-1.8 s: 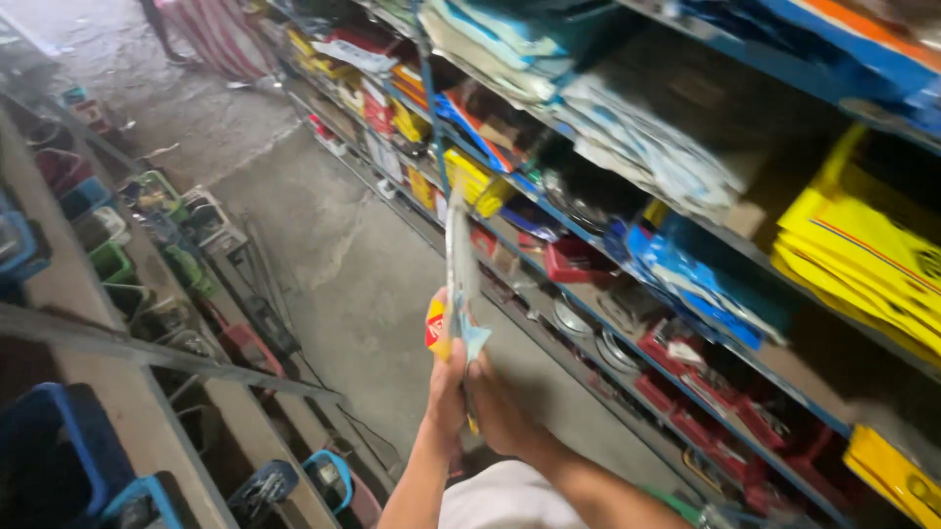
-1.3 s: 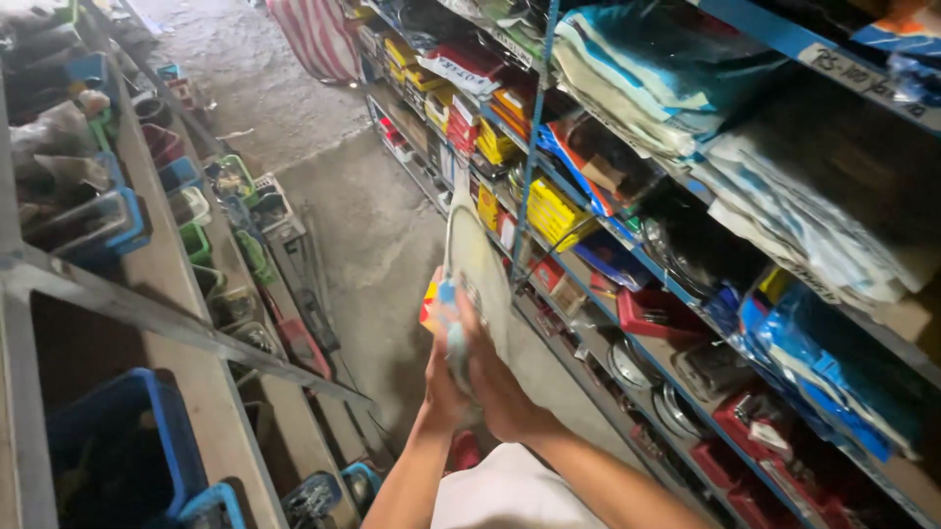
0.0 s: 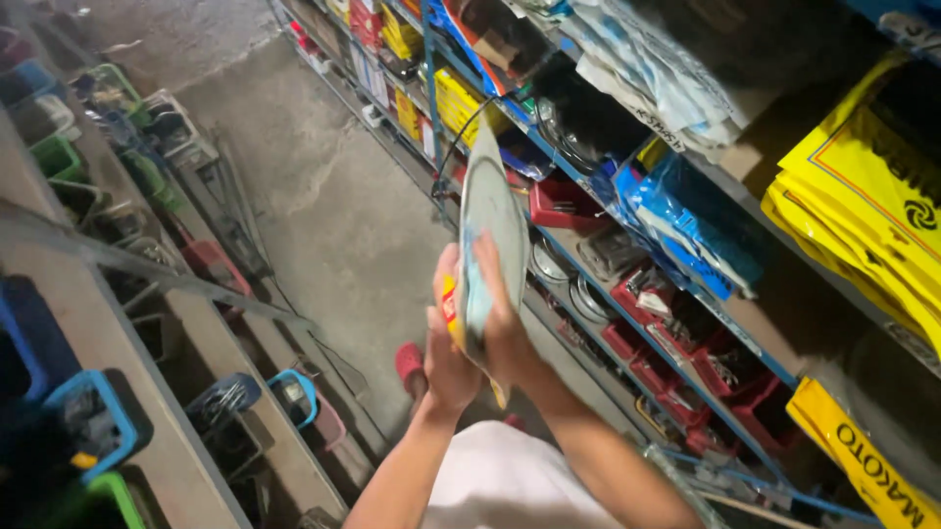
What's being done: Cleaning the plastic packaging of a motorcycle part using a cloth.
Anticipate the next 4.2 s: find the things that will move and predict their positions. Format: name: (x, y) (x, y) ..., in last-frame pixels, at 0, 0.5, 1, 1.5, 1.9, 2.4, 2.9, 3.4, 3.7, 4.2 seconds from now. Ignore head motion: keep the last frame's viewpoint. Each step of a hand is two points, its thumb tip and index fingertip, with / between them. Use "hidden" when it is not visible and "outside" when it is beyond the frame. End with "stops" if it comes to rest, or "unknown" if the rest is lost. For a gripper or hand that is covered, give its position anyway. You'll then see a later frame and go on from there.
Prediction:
clear plastic cable package with yellow header: (488, 250) (446, 250) (390, 119) (399, 142) (423, 174) (465, 261) (430, 279) (332, 196) (321, 188) (313, 166)
light blue cloth: (475, 291) (442, 295) (386, 170) (408, 115) (431, 197) (472, 258) (423, 241) (334, 167) (278, 227) (292, 208)
left hand: (425, 307)/(443, 249) (414, 295)/(417, 232) (378, 156)/(381, 117) (386, 162)/(400, 134) (420, 204)/(424, 165) (466, 294)/(452, 247) (426, 290)/(406, 242) (321, 223)/(339, 194) (295, 226)/(295, 197) (313, 243)/(320, 210)
right hand: (480, 292)/(481, 234) (455, 294)/(439, 256) (406, 169)/(398, 124) (394, 128)/(421, 92) (435, 219)/(428, 191) (457, 285)/(450, 254) (419, 263)/(409, 215) (318, 182)/(329, 143) (299, 251)/(268, 202) (327, 247)/(316, 204)

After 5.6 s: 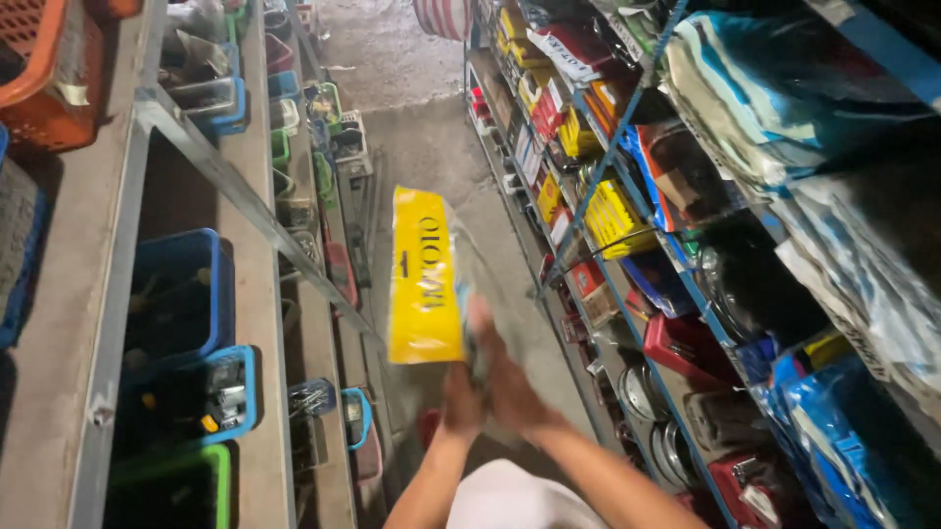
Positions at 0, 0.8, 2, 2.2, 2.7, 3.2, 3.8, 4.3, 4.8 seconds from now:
clear plastic cable package with yellow header: (448, 301) (460, 271) (495, 373) (453, 314) (468, 311) (500, 330) (570, 457) (512, 370) (495, 292)
light blue cloth: (466, 309) (463, 283) (482, 313) (428, 300) (494, 232) (550, 276) (564, 372) (550, 298) (544, 231)
left hand: (448, 355)/(465, 330) (427, 298)/(448, 283) (477, 393)/(485, 343) (426, 330)/(452, 310) (439, 302)/(446, 280) (431, 323)/(402, 283) (556, 406)/(542, 405) (487, 348)/(473, 353) (450, 287)/(437, 286)
right hand: (484, 350)/(473, 305) (468, 344)/(452, 293) (468, 362)/(481, 304) (460, 343)/(434, 305) (501, 243)/(492, 221) (557, 254)/(563, 284) (565, 393)/(558, 369) (552, 290)/(567, 315) (542, 223)/(562, 250)

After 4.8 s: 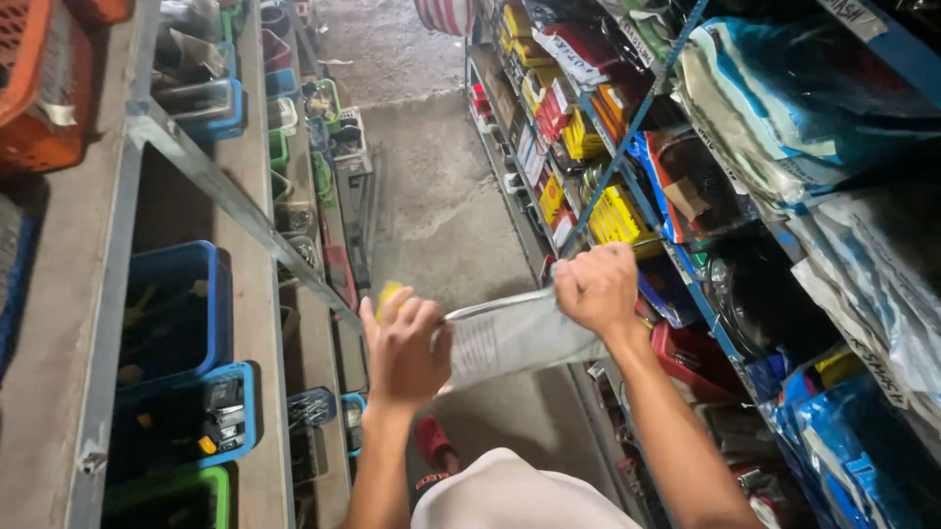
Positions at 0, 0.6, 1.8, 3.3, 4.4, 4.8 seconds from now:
clear plastic cable package with yellow header: (507, 335) (517, 391) (486, 372) (519, 397) (435, 403) (476, 365)
light blue cloth: (557, 270) (657, 311) (498, 334) (522, 368) (425, 358) (493, 326)
left hand: (460, 328)/(447, 329) (491, 371)/(481, 386) (477, 357)/(477, 334) (518, 392)/(508, 370) (412, 377)/(410, 404) (418, 361)/(430, 369)
right hand: (556, 263)/(576, 290) (676, 293)/(668, 318) (504, 316)/(522, 321) (527, 339)/(561, 350) (448, 340)/(457, 355) (505, 303)/(512, 316)

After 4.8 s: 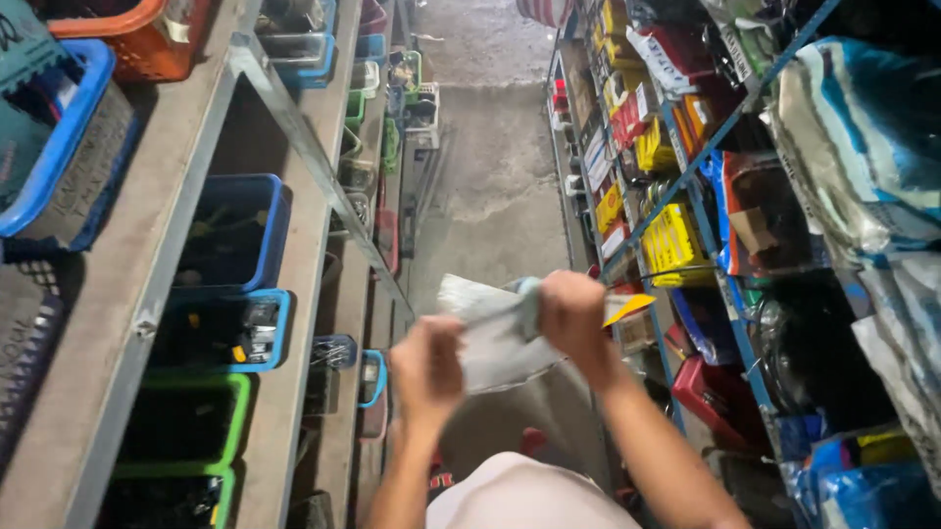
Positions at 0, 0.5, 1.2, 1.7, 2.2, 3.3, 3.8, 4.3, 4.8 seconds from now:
clear plastic cable package with yellow header: (503, 338) (519, 348) (452, 333) (457, 337) (452, 337) (474, 341) (480, 329) (483, 333) (484, 355)
light blue cloth: (528, 306) (520, 314) (504, 287) (512, 288) (503, 286) (477, 304) (512, 258) (544, 219) (510, 256)
left hand: (449, 320)/(458, 331) (457, 341)/(467, 341) (374, 334)/(379, 327) (372, 332)/(384, 330) (357, 331)/(373, 334) (466, 328)/(463, 307) (409, 335)/(421, 322) (404, 347)/(409, 334) (405, 349)/(411, 339)
right hand: (545, 286)/(548, 301) (537, 290)/(549, 308) (516, 267)/(526, 283) (521, 270)/(532, 285) (512, 263)/(527, 281) (476, 284)/(511, 291) (532, 234)/(529, 244) (571, 217)/(555, 200) (518, 259)/(520, 267)

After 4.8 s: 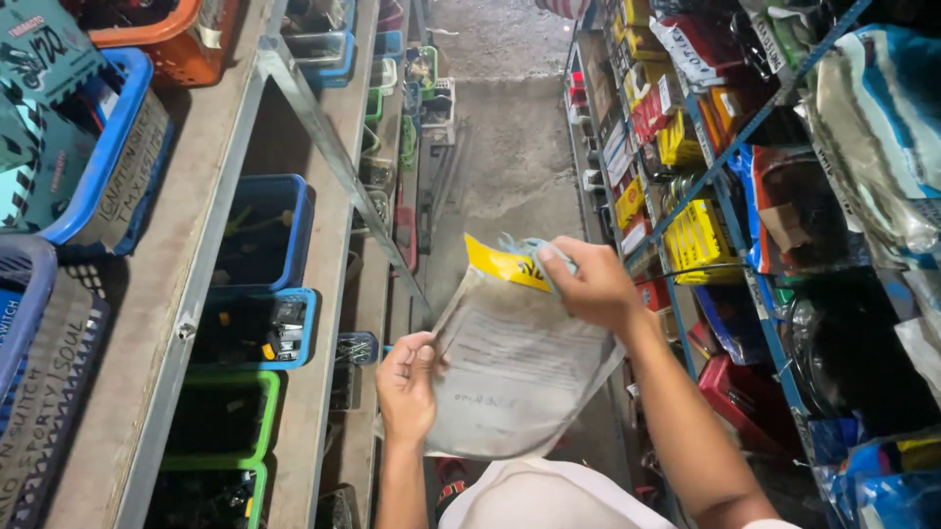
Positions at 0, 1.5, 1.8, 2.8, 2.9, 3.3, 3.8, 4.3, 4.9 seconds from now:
clear plastic cable package with yellow header: (512, 356) (496, 302) (501, 273) (504, 349) (492, 350) (503, 344) (509, 357) (512, 329) (509, 323)
light blue cloth: (538, 256) (631, 219) (452, 299) (506, 337) (532, 298) (560, 324) (547, 308) (536, 312) (556, 289)
left hand: (431, 348)/(437, 339) (432, 309)/(437, 308) (458, 304)/(464, 305) (474, 300)/(482, 307) (443, 300)/(454, 308) (445, 295)/(446, 285) (485, 313)/(488, 311) (501, 312)/(494, 308) (442, 302)/(442, 301)
right hand: (547, 258)/(548, 266) (651, 210)/(630, 221) (465, 335)/(447, 286) (507, 300)/(519, 310) (531, 290)/(539, 292) (548, 270)/(575, 296) (557, 266)/(554, 287) (549, 275)/(552, 296) (558, 258)/(568, 273)

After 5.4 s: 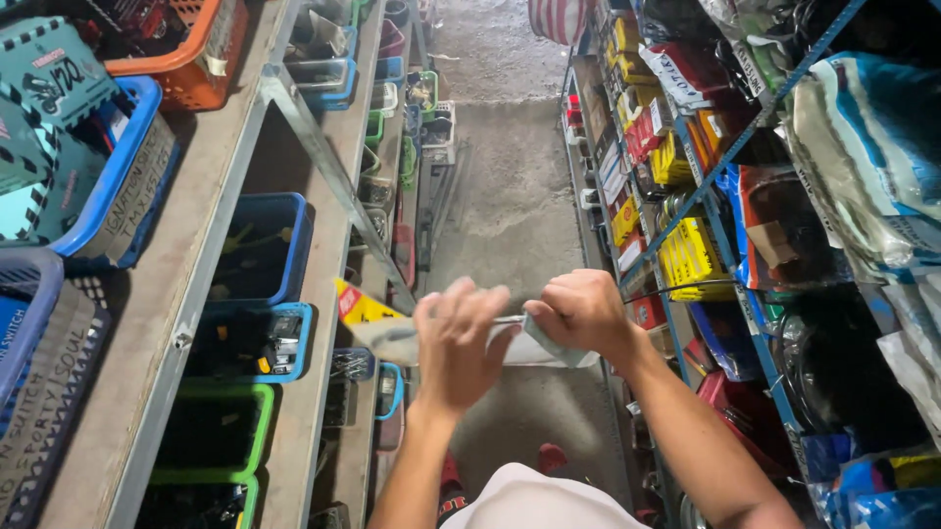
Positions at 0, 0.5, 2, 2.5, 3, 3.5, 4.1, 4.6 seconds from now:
clear plastic cable package with yellow header: (478, 335) (495, 328) (500, 352) (504, 354) (490, 358) (483, 341) (478, 332) (489, 339)
light blue cloth: (547, 338) (560, 299) (511, 320) (548, 302) (531, 343) (531, 334) (547, 330) (535, 315)
left hand: (513, 326)/(502, 294) (458, 308)/(454, 305) (476, 319)/(491, 316) (488, 329)/(495, 326) (471, 316)/(481, 320) (456, 309)/(472, 314) (421, 297)/(401, 282) (509, 325)/(504, 322)
right hand: (532, 302)/(565, 314) (570, 271)/(557, 267) (515, 325)/(509, 287) (556, 280)/(539, 280) (517, 338)/(528, 318) (520, 325)/(542, 315) (542, 315)/(565, 307) (529, 331)/(536, 306)

